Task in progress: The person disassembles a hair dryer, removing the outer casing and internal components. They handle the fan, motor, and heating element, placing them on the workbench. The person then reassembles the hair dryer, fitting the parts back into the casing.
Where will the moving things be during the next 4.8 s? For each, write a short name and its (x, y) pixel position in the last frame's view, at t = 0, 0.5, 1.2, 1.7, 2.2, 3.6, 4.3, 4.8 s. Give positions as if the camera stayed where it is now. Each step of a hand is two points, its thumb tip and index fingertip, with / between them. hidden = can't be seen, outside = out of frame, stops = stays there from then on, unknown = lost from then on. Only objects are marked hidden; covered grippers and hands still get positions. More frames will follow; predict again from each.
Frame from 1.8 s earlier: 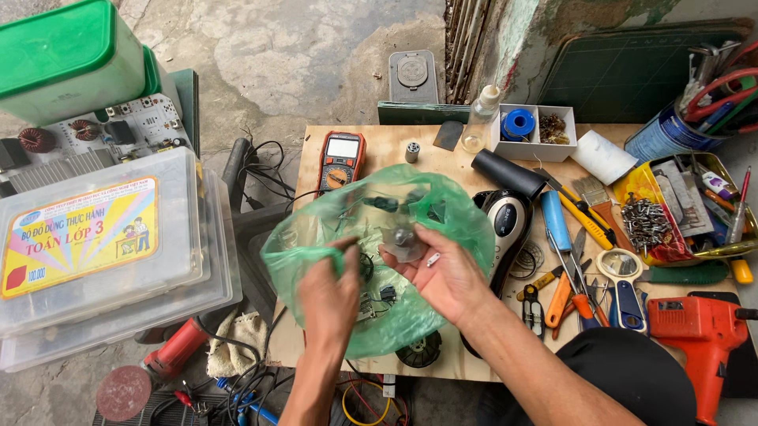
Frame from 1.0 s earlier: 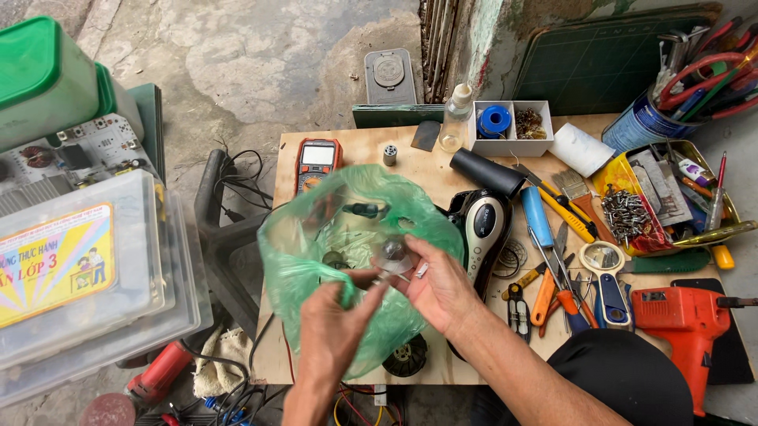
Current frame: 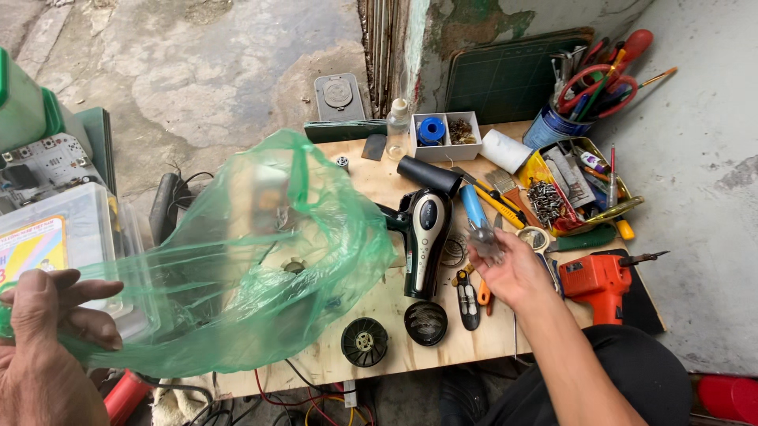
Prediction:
green plastic bag: (272, 260) (285, 270) (304, 237) (90, 379) outside outside outside outside
small motor with clear fan blades: (484, 243) (456, 245) (428, 259) (409, 241) (382, 254) hidden (351, 257) (351, 257)
left hand: (29, 277)/(80, 286) (254, 250)/(235, 242) (246, 158)/(270, 166) unknown
right hand: (492, 233)/(481, 233) (465, 229)/(454, 229) (437, 242)/(432, 246) (418, 226)/(412, 231) (386, 240)/(383, 243) (334, 254)/(341, 232) (420, 239)/(462, 215) (402, 244)/(454, 217)

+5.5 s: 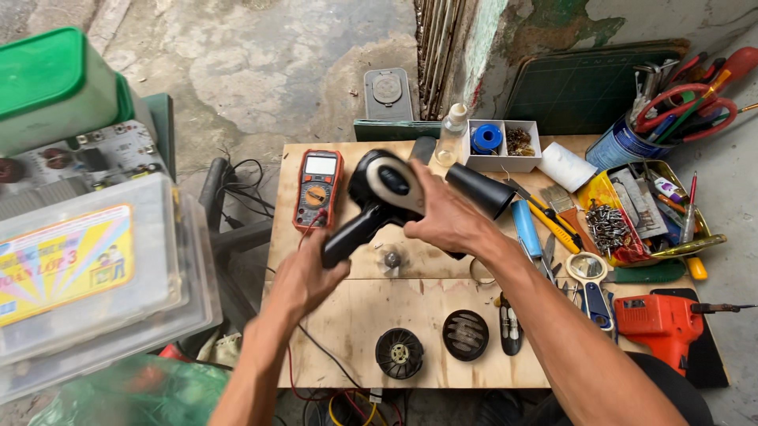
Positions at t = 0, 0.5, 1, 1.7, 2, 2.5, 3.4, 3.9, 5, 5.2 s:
black and silver hair dryer casing half: (393, 185) (312, 262) (297, 266) (295, 276) (309, 286) (327, 282) (372, 289) (466, 280) (518, 276) (519, 276)
black hair dryer casing half with wiring: (374, 196) (317, 280) (311, 283) (317, 291) (322, 303) (329, 300) (342, 305) (347, 304) (343, 304) (341, 305)
round black fan housing: (399, 353) (399, 353) (399, 353) (424, 310) (432, 303) (450, 298) stops
left hand: (351, 273)/(339, 249) (341, 342)/(330, 353) (338, 345)/(335, 351) (346, 352)/(340, 362) (353, 357)/(347, 370) (366, 356)/(347, 352) (371, 388)/(360, 350) (366, 380)/(363, 350) (367, 375)/(364, 349) (365, 374)/(363, 349)
right hand: (403, 234)/(409, 161) (374, 233)/(379, 203) (365, 345)/(386, 309) (398, 323)/(418, 278) (402, 333)/(402, 307) (401, 319)/(404, 298) (390, 345)/(400, 312) (441, 334)/(428, 346) (477, 319)/(468, 300) (477, 318)/(468, 304)

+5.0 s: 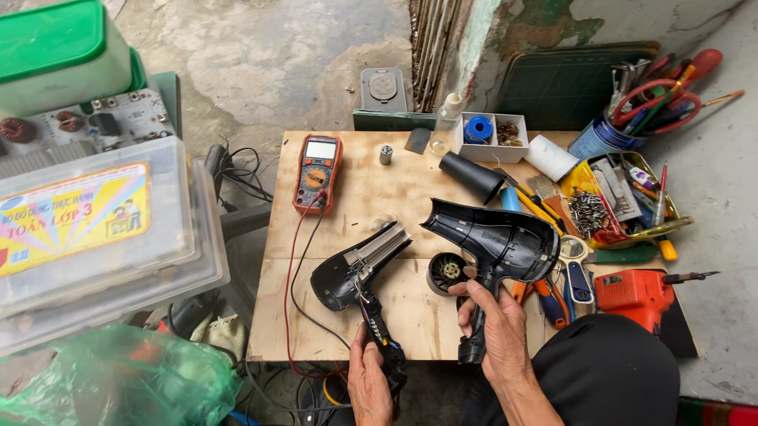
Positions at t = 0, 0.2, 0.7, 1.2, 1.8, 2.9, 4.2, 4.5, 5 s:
black and silver hair dryer casing half: (512, 244) (513, 243) (528, 238) (421, 224) (306, 162) (310, 171) stops
black tapered inner tube: (471, 176) (471, 176) (471, 176) (471, 176) (471, 176) (453, 184) (450, 218) (448, 213) (452, 202)
left hand: (367, 346)/(364, 323) (366, 344)/(362, 323) (366, 342)/(363, 322) (364, 327)/(355, 303) (358, 343)/(342, 299) (373, 281)/(341, 250) (366, 277)/(336, 259) stops
right hand: (474, 285)/(465, 271) (474, 283)/(465, 274) (491, 279)/(480, 280) (430, 273)/(428, 262) (339, 183)/(337, 156) (441, 184)/(456, 166) (464, 204)/(463, 207) (451, 202)/(471, 198) (458, 180)/(486, 165)

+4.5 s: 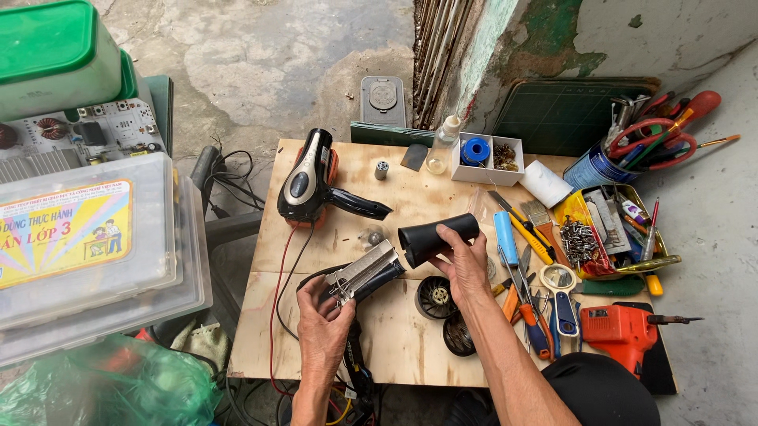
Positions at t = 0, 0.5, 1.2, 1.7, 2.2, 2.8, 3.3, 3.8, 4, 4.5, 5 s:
black hair dryer casing half with wiring: (335, 293) (334, 295) (325, 292) (316, 294) (314, 295) (312, 299) (319, 302) (326, 298) (329, 295) (329, 295) (323, 293)
black tapered inner tube: (437, 238) (441, 230) (407, 247) (375, 275) (369, 279) (365, 284) (366, 284) (374, 281) (379, 277) (378, 274) (368, 276)
gray mica heating element: (364, 270) (364, 271) (357, 280) (341, 293) hidden hidden hidden hidden hidden hidden hidden
left hand: (351, 301)/(324, 279) (351, 302)/(324, 280) (352, 304)/(325, 279) (351, 310)/(328, 275) (340, 314)/(326, 271) (322, 314)/(314, 267) (290, 321)/(281, 300) (303, 318)/(299, 299) (309, 314)/(303, 295) (310, 312)/(305, 294) (305, 307)/(300, 296)
right hand: (441, 229)/(461, 224) (449, 212)/(478, 194) (420, 216)/(425, 228) (391, 259)/(391, 255) (382, 260)/(396, 255) (379, 269)/(395, 258) (424, 235)/(424, 225) (407, 269)/(406, 260) (410, 270)/(407, 256) (412, 268)/(407, 255) (405, 268)/(400, 252)

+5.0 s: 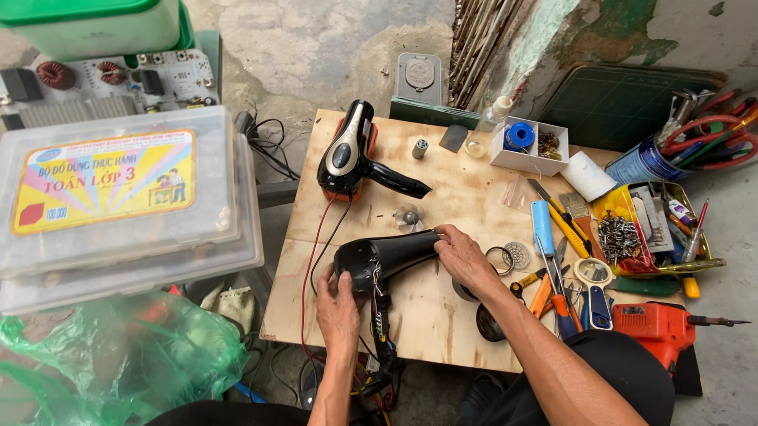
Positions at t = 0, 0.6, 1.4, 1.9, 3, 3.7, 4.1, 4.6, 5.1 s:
black hair dryer casing half with wiring: (359, 264) (339, 277) (363, 286) (360, 285) (349, 278) (363, 278) (369, 275) stops
black tapered inner tube: (406, 251) (393, 259) (400, 262) (399, 258) (394, 255) (399, 255) stops
left hand: (343, 275)/(334, 265) (333, 285)/(339, 277) (336, 270)/(360, 275) (337, 270)/(350, 270) (330, 288)/(336, 285) (347, 294)/(345, 286) stops
right hand: (443, 247)/(435, 231) (404, 262)/(414, 226) (396, 268)/(413, 238) (406, 258)/(421, 230) (414, 241)/(417, 241) (395, 349)/(406, 325) (406, 347)/(409, 326) (418, 342)/(412, 323) (403, 345)/(408, 320)

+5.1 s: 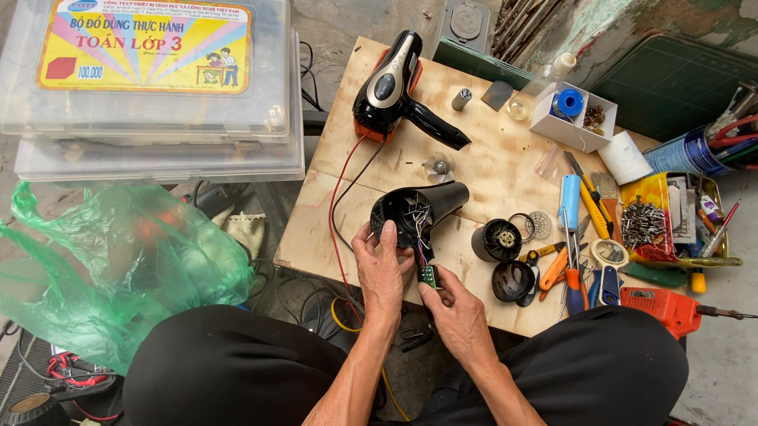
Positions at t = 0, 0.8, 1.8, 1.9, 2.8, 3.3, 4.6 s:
black hair dryer casing half with wiring: (399, 215) (400, 220) (389, 221) (388, 221) stops
black tapered inner tube: (443, 199) (445, 199) (429, 204) (428, 204) (434, 203) (458, 193) (515, 163)
left hand: (386, 226)/(373, 223) (387, 231)/(375, 227) (375, 227)/(361, 226) (375, 229)/(355, 223) (411, 217)/(415, 215) (406, 219)/(410, 218) (399, 221)/(404, 219)
right hand: (422, 288)/(427, 267) (419, 278)/(416, 276) (447, 220)/(429, 191) (447, 219)/(429, 188) (450, 218)/(427, 186) (472, 212)/(453, 180) (466, 189)/(477, 173)

